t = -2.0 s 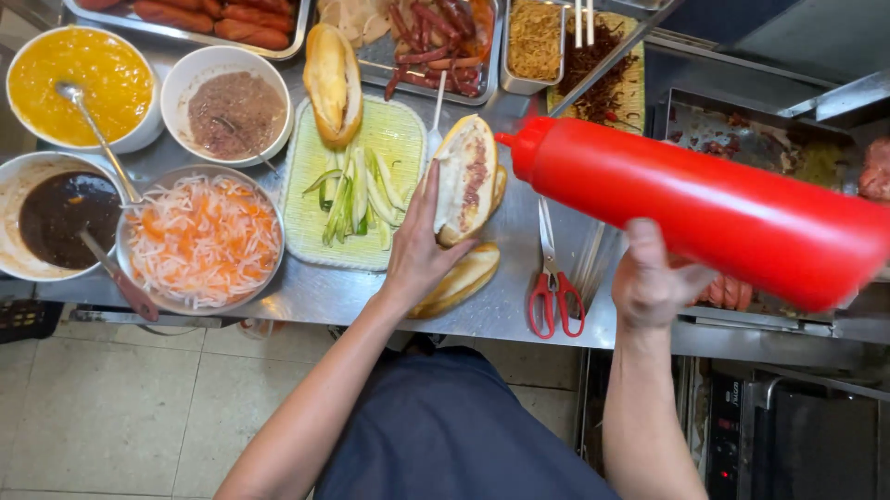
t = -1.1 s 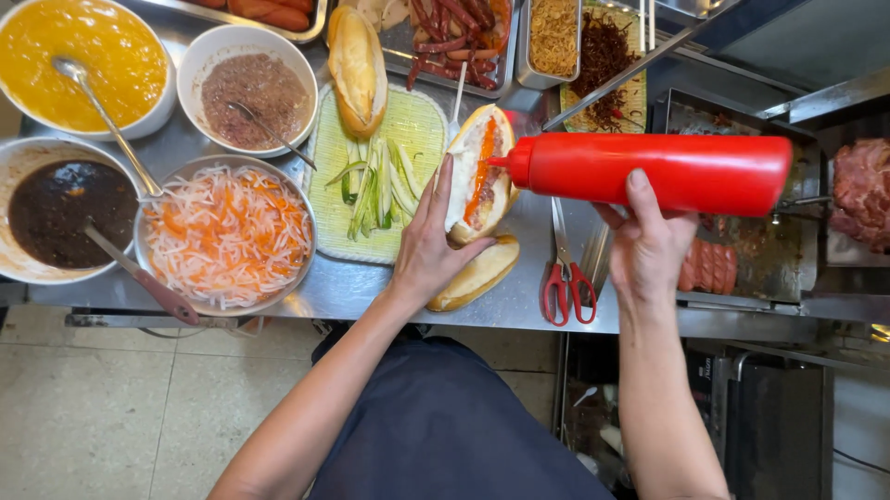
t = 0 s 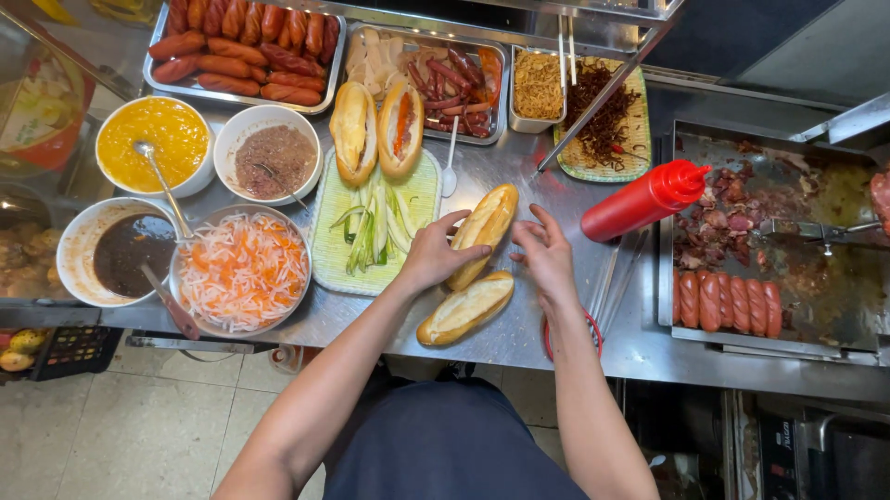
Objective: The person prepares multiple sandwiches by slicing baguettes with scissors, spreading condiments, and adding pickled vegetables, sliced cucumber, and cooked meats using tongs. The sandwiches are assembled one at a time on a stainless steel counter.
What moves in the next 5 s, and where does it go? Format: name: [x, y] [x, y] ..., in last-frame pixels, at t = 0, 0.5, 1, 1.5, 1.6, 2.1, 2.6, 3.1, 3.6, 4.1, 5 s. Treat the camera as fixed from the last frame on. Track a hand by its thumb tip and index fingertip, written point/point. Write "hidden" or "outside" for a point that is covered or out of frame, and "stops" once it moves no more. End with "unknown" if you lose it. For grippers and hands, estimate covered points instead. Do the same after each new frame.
small baguette: [481, 235] [469, 230] [462, 219] [299, 243] [231, 237] outside outside outside outside outside outside
long metal butter spoon: [164, 186] [164, 186] [164, 186] [164, 186] [164, 186] [164, 186] [123, 169] [116, 182] [55, 201] outside outside
left hand: [489, 254]/[470, 211] [467, 255]/[460, 203] [445, 256]/[447, 203] [303, 272]/[285, 216] [252, 271]/[247, 232] [76, 312]/outside [73, 310]/outside [76, 304]/outside [94, 284]/outside [100, 278]/outside [88, 274]/outside
right hand: [521, 227]/[537, 206] [480, 244]/[507, 173] [477, 225]/[471, 178] [344, 255]/[342, 172] [290, 248]/[284, 164] [86, 237]/[90, 201] [101, 182]/[95, 165] [134, 182]/[135, 175] [130, 195]/[128, 186] [130, 176]/[119, 170] [149, 228]/[149, 177]

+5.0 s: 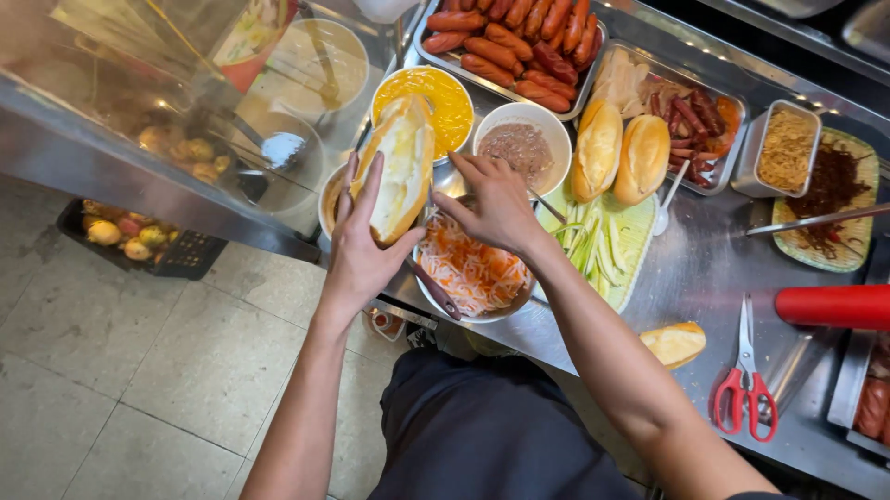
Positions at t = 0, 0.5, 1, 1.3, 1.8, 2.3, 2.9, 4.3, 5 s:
red squeeze bottle: [837, 307] [837, 307] [837, 307] [837, 307] [837, 307] [837, 307] [837, 307] [852, 312] [849, 322]
small baguette: [396, 169] [428, 165] [432, 163] [443, 162] [487, 118] [492, 155] [463, 141] [820, 300] [780, 284]
metal pâté spoon: [548, 207] [531, 170] [529, 186] [555, 180] [518, 230] [590, 139] [538, 205] [554, 183] [554, 183]
left hand: [418, 235]/[378, 152] [445, 226]/[412, 148] [448, 226]/[412, 145] [456, 224]/[427, 135] [484, 189]/[471, 92] [483, 231]/[479, 140] [465, 214]/[436, 105] [787, 361]/[811, 270] [755, 343]/[771, 258]
right hand: [445, 200]/[461, 151] [535, 176]/[534, 164] [547, 195]/[539, 186] [583, 185]/[567, 178] [547, 261]/[542, 246] [627, 144]/[616, 137] [565, 237]/[559, 219] outside/[830, 303] outside

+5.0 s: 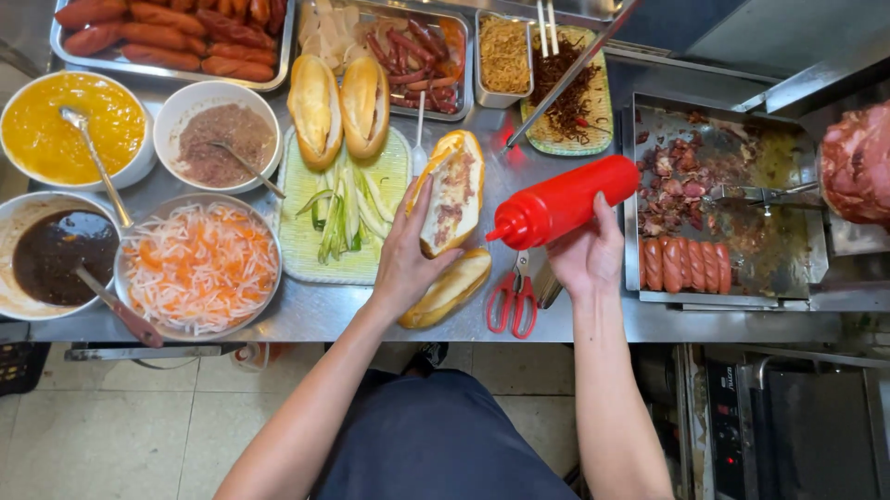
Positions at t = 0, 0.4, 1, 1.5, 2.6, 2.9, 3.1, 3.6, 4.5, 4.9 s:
red squeeze bottle: [566, 201] [576, 223] [569, 229] [607, 182] [616, 221] [625, 216] [631, 199] [570, 167] [606, 158] [606, 158]
small baguette: [452, 193] [455, 192] [456, 188] [458, 192] [478, 194] [470, 190] [468, 189] [433, 139] [417, 117] [417, 117]
small baguette: [448, 287] [448, 287] [448, 287] [448, 287] [448, 287] [448, 287] [448, 287] [448, 287] [456, 218] [467, 219]
left hand: [463, 256]/[425, 172] [453, 266]/[433, 185] [448, 262]/[423, 182] [457, 259]/[425, 176] [477, 264]/[453, 179] [473, 260]/[441, 173] [472, 256]/[436, 169] [456, 194]/[414, 115] [467, 238]/[444, 183] [470, 257]/[453, 181]
right hand: [603, 196]/[580, 181] [526, 232]/[565, 197] [514, 244]/[543, 214] [546, 192]/[584, 164] [576, 226]/[612, 199] [581, 219]/[620, 192] [604, 201]/[628, 182] [620, 169]/[574, 164] [485, 226]/[496, 191] [488, 241]/[517, 161]

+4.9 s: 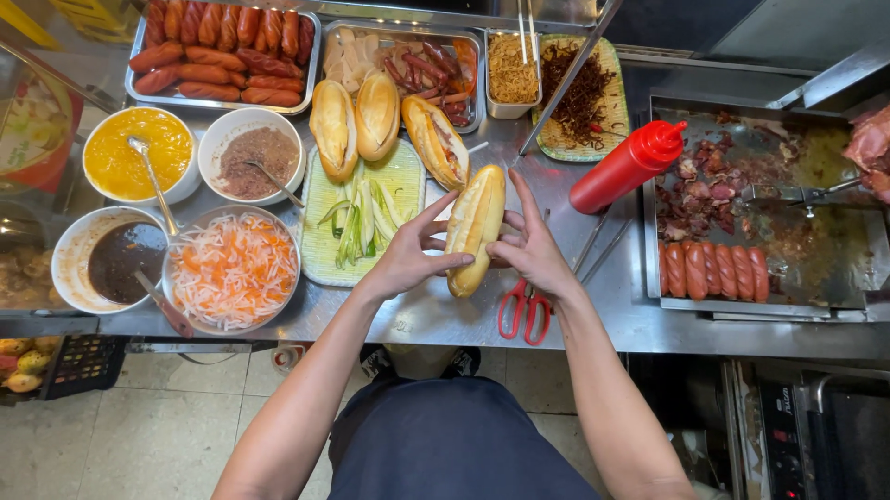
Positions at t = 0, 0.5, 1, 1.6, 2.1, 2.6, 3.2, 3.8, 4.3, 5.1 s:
small baguette: [474, 229] [476, 230] [446, 221] [182, 212] [6, 269] [5, 272] [9, 267] [14, 225] [15, 211] [26, 216]
long metal butter spoon: [154, 182] [154, 182] [154, 182] [154, 182] [154, 182] [141, 157] [147, 182] [80, 226] [78, 174] [85, 145]
left hand: [470, 263]/[455, 193] [480, 264]/[465, 203] [434, 257]/[438, 208] [192, 254]/[165, 203] [60, 308]/outside [55, 307]/outside [68, 303]/outside [89, 266]/outside [93, 264]/outside [90, 273]/outside
right hand: [488, 248]/[515, 171] [482, 246]/[505, 172] [466, 233]/[451, 200] [217, 241]/[208, 145] [68, 227]/[69, 194] [98, 171]/[93, 155] [126, 179]/[129, 177] [117, 249]/[89, 239] [96, 180]/[75, 170] [131, 135]/[130, 132]

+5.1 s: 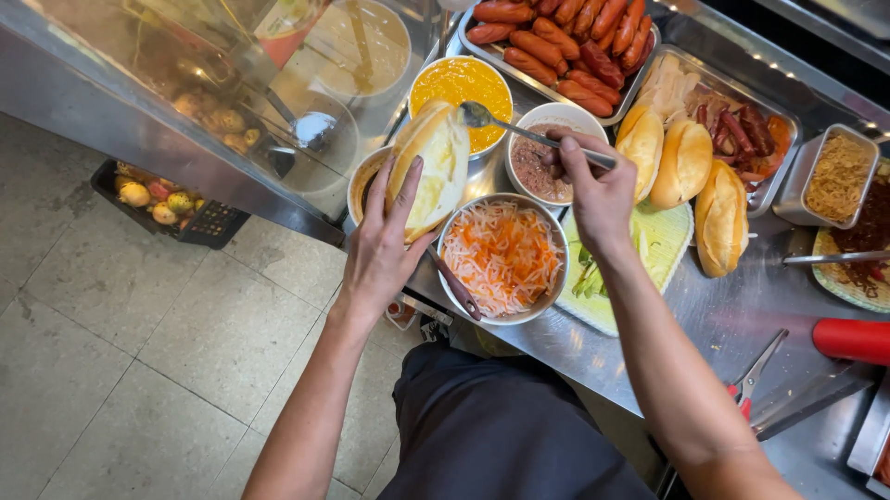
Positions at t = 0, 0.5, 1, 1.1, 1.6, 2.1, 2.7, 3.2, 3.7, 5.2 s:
red squeeze bottle: [854, 340] [854, 340] [854, 340] [854, 340] [854, 340] [854, 340] [854, 340] [854, 340] [854, 340] outside
small baguette: [428, 168] [437, 168] [465, 172] [463, 172] [458, 174] [466, 176] [495, 143] [521, 162] [530, 169] outside
long metal butter spoon: [535, 137] [454, 103] stops
metal pâté spoon: [559, 181] [559, 181] [556, 166] [550, 184] [561, 196] [582, 211] [512, 247] [610, 164] [601, 186] hidden
left hand: [436, 238]/[415, 160] [419, 211]/[414, 152] [457, 218]/[449, 152] [452, 219]/[447, 153] [458, 221]/[443, 155] [474, 229]/[457, 151] [481, 215]/[489, 120] [494, 239]/[516, 150] [518, 241]/[514, 145] outside
right hand: [564, 141]/[550, 132] [565, 219]/[586, 189] [561, 179]/[559, 165] [553, 190]/[549, 178] [573, 204]/[565, 193] [602, 208]/[582, 203] [536, 291]/[528, 269] [641, 166]/[623, 161] [622, 194]/[609, 187] outside

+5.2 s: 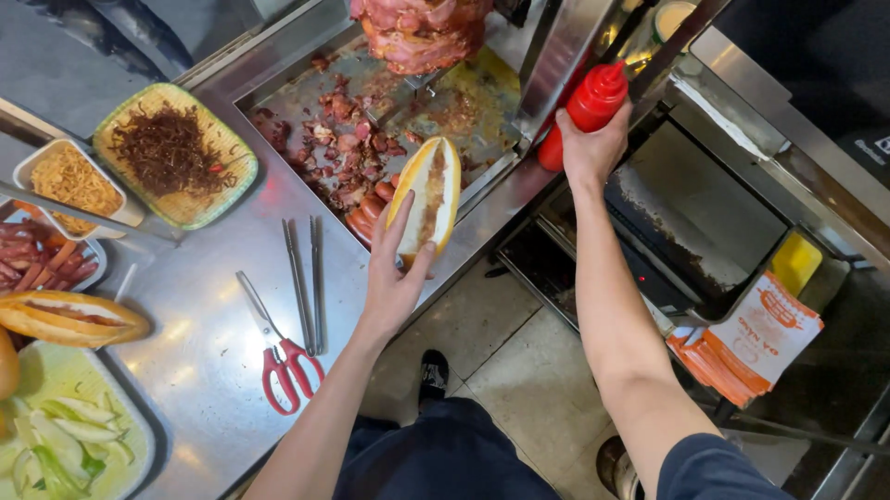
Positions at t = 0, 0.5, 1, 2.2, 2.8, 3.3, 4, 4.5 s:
red squeeze bottle: [584, 117] [600, 102] stops
small baguette: [426, 200] [311, 229] [63, 462] outside outside outside outside outside
metal tongs: [306, 285] [302, 277] [299, 269] outside outside [89, 429] [83, 426] [66, 476]
left hand: [430, 244]/[410, 190] [335, 273]/[296, 229] [130, 480]/[24, 484] outside outside outside outside outside
right hand: [562, 111]/[617, 87] [429, 217]/[431, 200] [276, 313]/[298, 302] outside outside [64, 484]/[67, 452] [54, 482]/[56, 449] outside

